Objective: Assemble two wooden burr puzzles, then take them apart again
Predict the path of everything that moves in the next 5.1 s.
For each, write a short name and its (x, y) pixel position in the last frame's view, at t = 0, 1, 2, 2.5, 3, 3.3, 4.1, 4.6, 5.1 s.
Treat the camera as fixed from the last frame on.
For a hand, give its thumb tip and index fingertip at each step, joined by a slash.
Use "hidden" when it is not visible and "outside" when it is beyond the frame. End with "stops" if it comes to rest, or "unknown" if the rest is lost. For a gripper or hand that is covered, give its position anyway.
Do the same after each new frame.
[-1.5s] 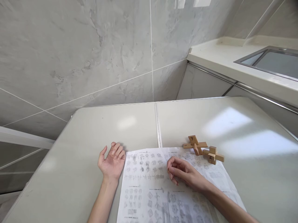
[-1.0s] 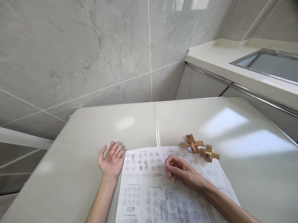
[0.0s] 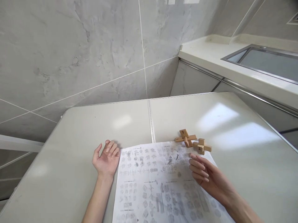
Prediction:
light wooden notched puzzle piece: (201, 146) (215, 146) (165, 188) (166, 186) (167, 193) (169, 201) (167, 208) (165, 193) (147, 176)
light wooden notched puzzle piece: (204, 147) (219, 148) (168, 186) (163, 186) (163, 190) (171, 197) (170, 204) (167, 189) (165, 188)
light wooden notched puzzle piece: (201, 149) (216, 145) (162, 181) (170, 181) (169, 186) (166, 195) (164, 196) (165, 183) (165, 183)
left hand: (104, 145)/(105, 145) (107, 147)/(109, 147) (169, 206)/(173, 173) (171, 212)/(166, 167) (179, 212)/(169, 175) outside/(174, 184) outside/(179, 190) (176, 212)/(167, 171) (153, 181)/(148, 161)
right hand: (196, 156)/(196, 159) (214, 152)/(210, 157) (170, 197)/(171, 209) (165, 193)/(166, 196) (173, 189)/(169, 191) (171, 213)/(172, 212) (182, 211)/(180, 222) (175, 198)/(173, 207) (174, 193)/(173, 202)

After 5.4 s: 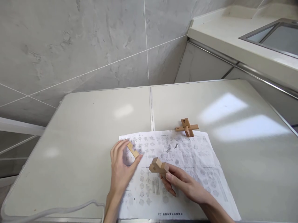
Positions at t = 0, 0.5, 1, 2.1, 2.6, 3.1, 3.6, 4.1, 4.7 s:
light wooden notched puzzle piece: (133, 151) (133, 151) (133, 151) (133, 151) (133, 151) (132, 152) (132, 151) (133, 151) (125, 143)
light wooden notched puzzle piece: (158, 168) (157, 168) (159, 170) (119, 157) (124, 155) (127, 155) (127, 154) (128, 154) (122, 147)
light wooden notched puzzle piece: (158, 164) (157, 164) (160, 165) (146, 152) (141, 147) (138, 148) (137, 149) (137, 148) (129, 140)
left hand: (140, 154)/(130, 142) (139, 154)/(127, 139) (154, 175)/(155, 173) (120, 162)/(120, 170) (128, 160)/(125, 167) (130, 162)/(126, 167) (131, 163)/(124, 166) (143, 157)/(133, 140) (135, 145)/(127, 133)
right hand: (165, 174)/(161, 181) (164, 173)/(153, 177) (167, 174)/(158, 180) (148, 157)/(154, 162) (143, 152)/(148, 156) (141, 155)/(145, 154) (149, 164)/(144, 157) (171, 159)/(169, 163) (179, 148)/(178, 151)

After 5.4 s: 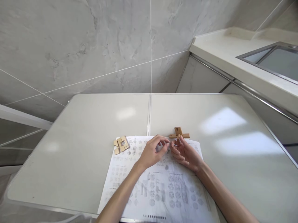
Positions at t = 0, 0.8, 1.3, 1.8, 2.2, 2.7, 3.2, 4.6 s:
right hand: (178, 135)/(171, 145) (178, 136)/(173, 144) (178, 136)/(173, 145) (177, 137)/(173, 146) (177, 137)/(173, 146) (177, 138)/(173, 146) (176, 138)/(173, 146) (173, 142)/(173, 152)

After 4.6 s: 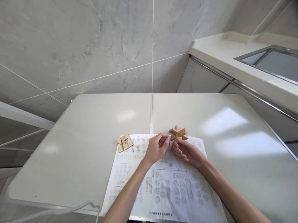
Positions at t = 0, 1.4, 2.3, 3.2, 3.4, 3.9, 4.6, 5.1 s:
flat brown slotted puzzle piece: (178, 133) (173, 132) (173, 132) (174, 131) (176, 130) (187, 125) (169, 135) (167, 139)
flat brown slotted puzzle piece: (177, 134) (174, 135) (173, 135) (173, 135) (172, 135) (171, 135) (159, 126) (160, 127)
flat brown slotted puzzle piece: (181, 133) (176, 134) (176, 134) (177, 132) (177, 133) (176, 132) (160, 126) (162, 127)
left hand: (171, 138)/(171, 141) (170, 139)/(170, 139) (171, 140)/(169, 142) (170, 140)/(169, 143) (171, 141)/(169, 142) (170, 139)/(169, 140) (154, 128)/(153, 135) (156, 128)/(154, 136)
right hand: (177, 138)/(177, 149) (177, 139)/(174, 148) (177, 137)/(179, 147) (180, 135)/(179, 144) (182, 136)/(181, 144) (192, 130)/(185, 137) (176, 141)/(174, 140) (175, 142)/(173, 142)

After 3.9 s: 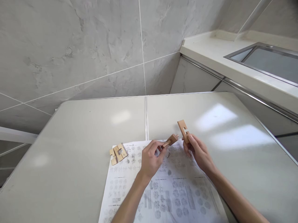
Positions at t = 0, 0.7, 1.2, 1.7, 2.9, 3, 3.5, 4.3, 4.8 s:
flat brown slotted puzzle piece: (184, 131) (165, 142) (164, 147) (165, 148) (163, 145) stops
flat brown slotted puzzle piece: (169, 142) (155, 134) (156, 135) (159, 137) (167, 149) stops
flat brown slotted puzzle piece: (173, 139) (156, 134) (158, 135) (161, 137) (175, 152) stops
left hand: (167, 147)/(167, 147) (150, 136)/(150, 144) (152, 137)/(150, 145) (155, 139)/(153, 146) (164, 147)/(162, 152) (163, 146)/(161, 152) (161, 144)/(160, 151) (161, 143)/(159, 150) (159, 143)/(158, 148)
right hand: (189, 135)/(183, 143) (174, 147)/(172, 146) (172, 149)/(170, 148) (172, 148)/(172, 147) (175, 159)/(174, 139) (175, 159)/(175, 139) (174, 158)/(175, 138) (174, 157)/(176, 137) (175, 157)/(176, 136)

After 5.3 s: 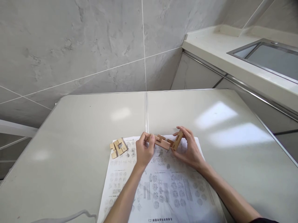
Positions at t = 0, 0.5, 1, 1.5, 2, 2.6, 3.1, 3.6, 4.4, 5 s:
flat brown slotted puzzle piece: (165, 140) (165, 140) (165, 140) (165, 140) (164, 144) (166, 147) (167, 151) (167, 152) (143, 137) (134, 138)
flat brown slotted puzzle piece: (162, 143) (161, 148) (161, 148) (161, 149) (162, 149) (162, 151) (163, 153) (163, 155) (143, 149) (130, 144)
flat brown slotted puzzle piece: (178, 140) (177, 140) (175, 142) (174, 142) (178, 136) (176, 139) (172, 141) (171, 150) (146, 134) (139, 135)
left hand: (155, 135)/(153, 143) (158, 137)/(156, 144) (154, 137)/(153, 141) (155, 137)/(152, 138) (169, 148)/(165, 138) (170, 151)/(169, 136) (169, 156)/(170, 136) (175, 161)/(173, 137) (152, 141)/(149, 133) (107, 131)/(106, 129)
right hand: (173, 147)/(178, 128) (172, 146)/(176, 128) (171, 150)/(173, 130) (170, 150)/(172, 131) (174, 145)/(178, 125) (175, 139)/(173, 136) (172, 142)/(173, 140) (171, 143)/(169, 138) (172, 144)/(169, 139) (172, 144)/(168, 141)

